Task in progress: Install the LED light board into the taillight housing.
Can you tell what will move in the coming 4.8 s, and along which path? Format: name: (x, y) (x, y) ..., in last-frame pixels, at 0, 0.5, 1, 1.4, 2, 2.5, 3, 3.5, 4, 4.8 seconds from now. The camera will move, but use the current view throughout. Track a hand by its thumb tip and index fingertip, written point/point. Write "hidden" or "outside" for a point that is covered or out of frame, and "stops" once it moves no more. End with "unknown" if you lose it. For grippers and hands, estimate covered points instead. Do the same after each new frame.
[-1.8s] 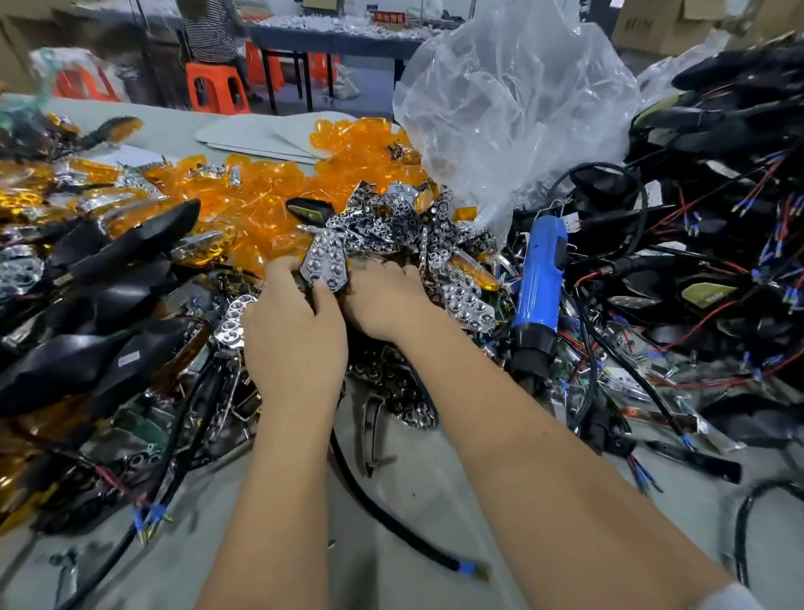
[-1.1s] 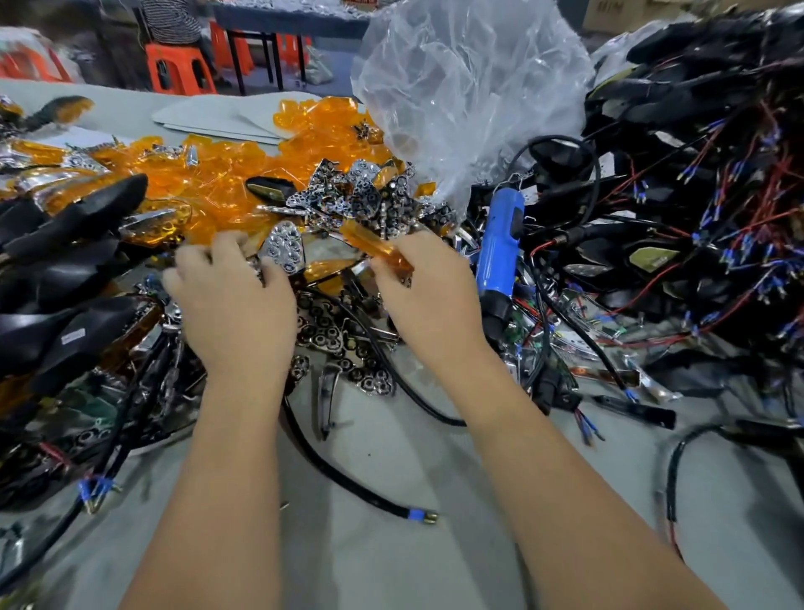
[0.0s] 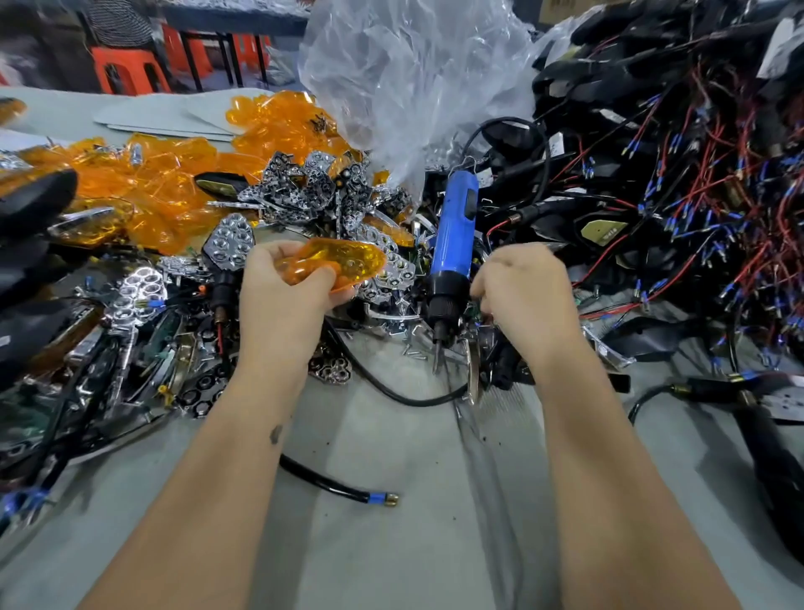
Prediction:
orange lens cover: (334, 262) (345, 260) (346, 259) (360, 260) (345, 268) (374, 249) (397, 261) (391, 259) (383, 254) (358, 237)
thin chrome trim strip: hidden hidden (467, 271) (413, 279) (413, 291) (401, 280) (423, 272) (408, 240) (393, 236) (370, 247)
left hand: (326, 268)/(306, 244) (323, 254)/(340, 252) (354, 274)/(346, 247) (364, 271)/(356, 254) (347, 251)/(368, 267) (381, 252)/(398, 247) (412, 274)/(416, 254) (397, 269)/(407, 247) (381, 257)/(395, 243) (346, 233)/(347, 223)
right hand: (492, 280)/(478, 292) (480, 316)/(469, 276) (478, 241)/(480, 236) (403, 239)/(412, 233) (398, 242)/(392, 233) (401, 243)/(402, 234) (424, 228)/(428, 223) (405, 252)/(409, 228) (402, 251)/(398, 231) (374, 262)/(394, 225)

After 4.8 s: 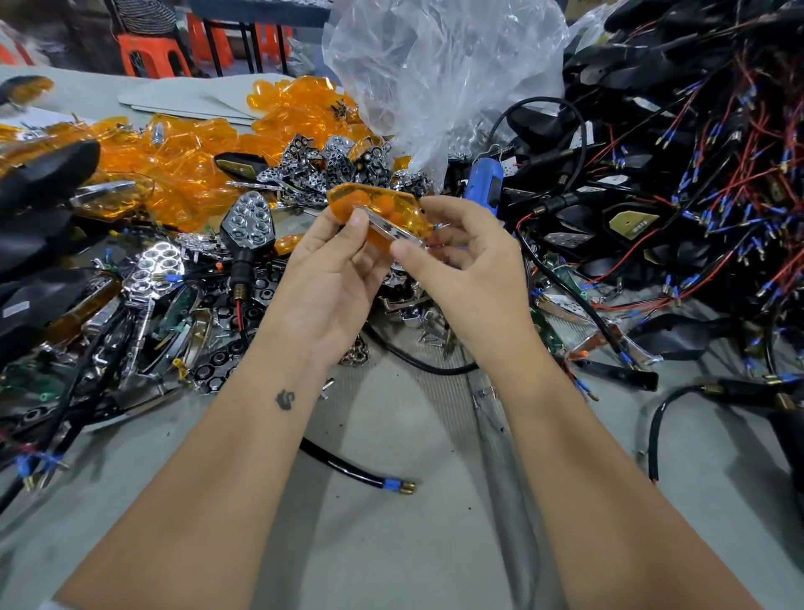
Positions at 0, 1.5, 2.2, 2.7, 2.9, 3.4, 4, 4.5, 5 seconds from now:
black taillight housing with chrome LED reflector and cable: (247, 226) (247, 226) (246, 221) (296, 184) (342, 202) (373, 225) (381, 236) (378, 239) (394, 240)
orange lens cover: (379, 216) (402, 241) (366, 262) (390, 242) (414, 226) (440, 207) (399, 220) (401, 236) (415, 232)
thin chrome trim strip: (392, 228) (412, 252) (377, 268) (401, 246) (425, 233) (453, 216) (415, 229) (410, 231) hidden
left hand: (367, 211)/(369, 201) (401, 223)/(409, 209) (270, 218)/(213, 233) (322, 198)/(290, 169) (364, 220)/(340, 191) (351, 206)/(385, 203) (383, 219)/(395, 218) (401, 238)/(407, 225) (418, 243)/(413, 212)
right hand: (395, 244)/(417, 206) (375, 272)/(399, 199) (337, 286)/(365, 213) (356, 262)/(392, 201) (375, 240)/(412, 187) (410, 214)/(432, 184) (374, 242)/(400, 192) (361, 270)/(388, 232) (371, 269)/(408, 190)

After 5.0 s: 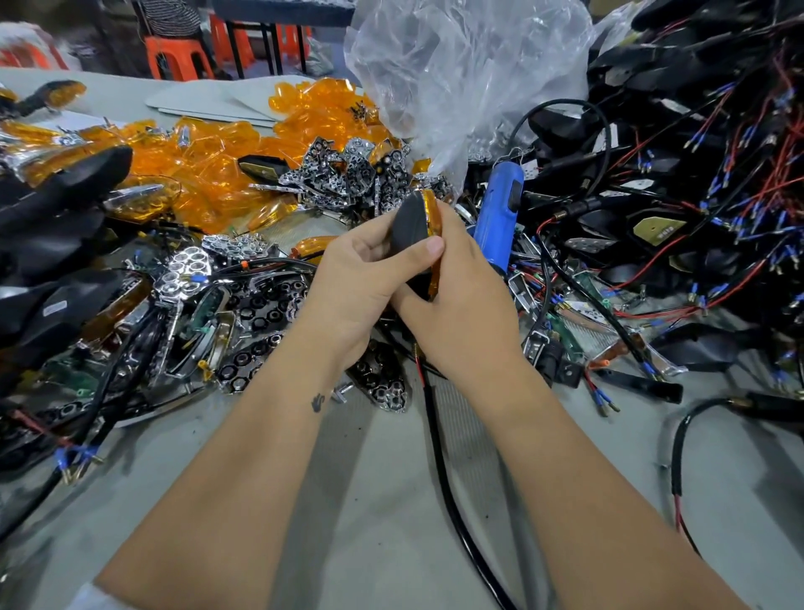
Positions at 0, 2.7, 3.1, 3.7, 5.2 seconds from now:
black taillight housing with chrome LED reflector and cable: (412, 244) (367, 255) (398, 257) (394, 252) (351, 256)
orange lens cover: (433, 236) (384, 235) hidden hidden hidden
right hand: (389, 272)/(427, 194) (366, 260)/(391, 269) unknown

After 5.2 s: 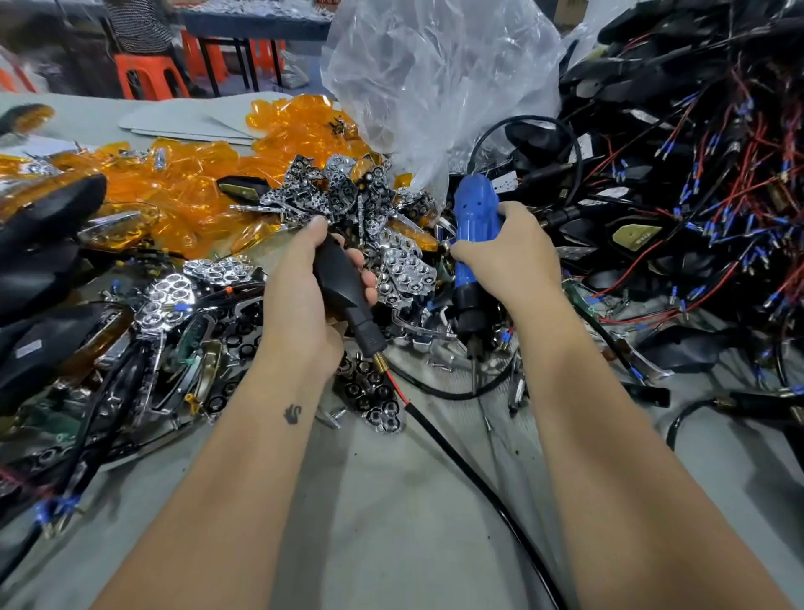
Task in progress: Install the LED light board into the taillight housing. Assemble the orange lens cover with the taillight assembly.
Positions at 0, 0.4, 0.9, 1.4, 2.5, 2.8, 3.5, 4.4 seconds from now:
black taillight housing with chrome LED reflector and cable: (339, 279) (295, 270) (257, 274) (252, 277) (287, 294) (305, 289) (352, 285) (378, 294)
left hand: (327, 218)/(345, 243) (288, 212)/(312, 238) (242, 211)/(276, 235) (248, 220)/(272, 247) (283, 239)/(284, 259) (299, 231)/(310, 251) (336, 220)/(380, 259) (362, 228)/(405, 263)
right hand: (452, 241)/(485, 220) (427, 243)/(411, 227) (360, 333)/(369, 342) (346, 365)/(371, 284) (478, 258)/(457, 259) (460, 327)/(434, 336) (406, 302)/(412, 306) (391, 259)/(391, 260)

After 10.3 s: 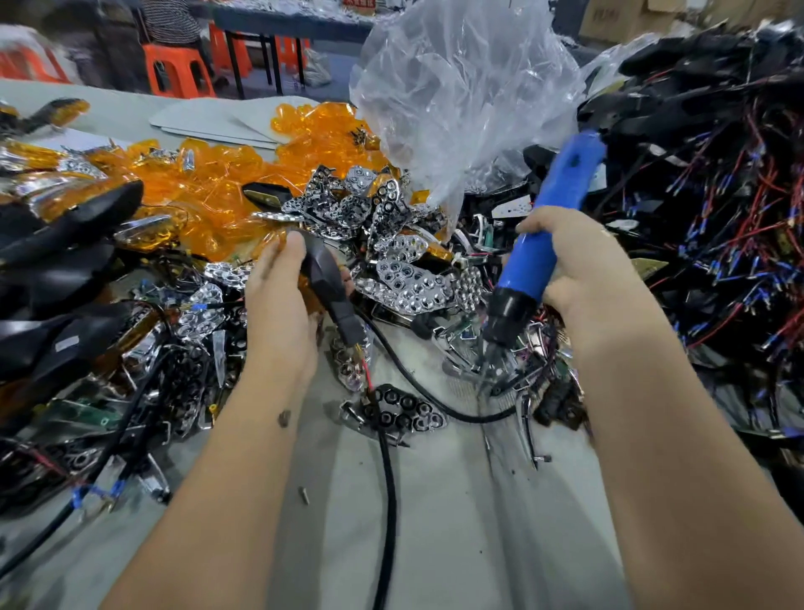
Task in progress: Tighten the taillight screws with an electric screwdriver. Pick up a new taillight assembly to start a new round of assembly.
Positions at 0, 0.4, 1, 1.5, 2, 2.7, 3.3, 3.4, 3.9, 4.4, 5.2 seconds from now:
black taillight housing with chrome LED reflector and cable: (322, 274) (336, 266) (291, 218) (247, 212) (61, 87) hidden hidden hidden hidden hidden hidden
orange lens cover: (308, 289) (319, 264) (277, 243) (173, 164) (63, 79) hidden hidden hidden hidden hidden hidden
blue electric screwdriver: (540, 245) (489, 283) (501, 268) stops
black taillight housing with yellowish board: (646, 268) (646, 268) (646, 268) (646, 268) (646, 268) (646, 268) (636, 271) (635, 267) (605, 233) (396, 250) (267, 227)
left hand: (293, 236)/(307, 242) (325, 235)/(313, 225) (260, 179)/(286, 192) (285, 214)/(279, 206) (92, 166)/(68, 59) (482, 328)/(501, 303) (487, 341)/(514, 301) (486, 341)/(513, 301) (473, 287)/(506, 264) (458, 280)/(470, 262) (284, 241)/(248, 204)
right hand: (509, 229)/(519, 231) (463, 231)/(467, 206) (320, 293)/(332, 290) (299, 285)/(295, 285) (185, 351)/(173, 328) (568, 290)/(551, 279) (646, 279)/(651, 260) (645, 279)/(656, 261) (588, 232)/(595, 214) (379, 261)/(392, 227) (409, 339)/(417, 351)

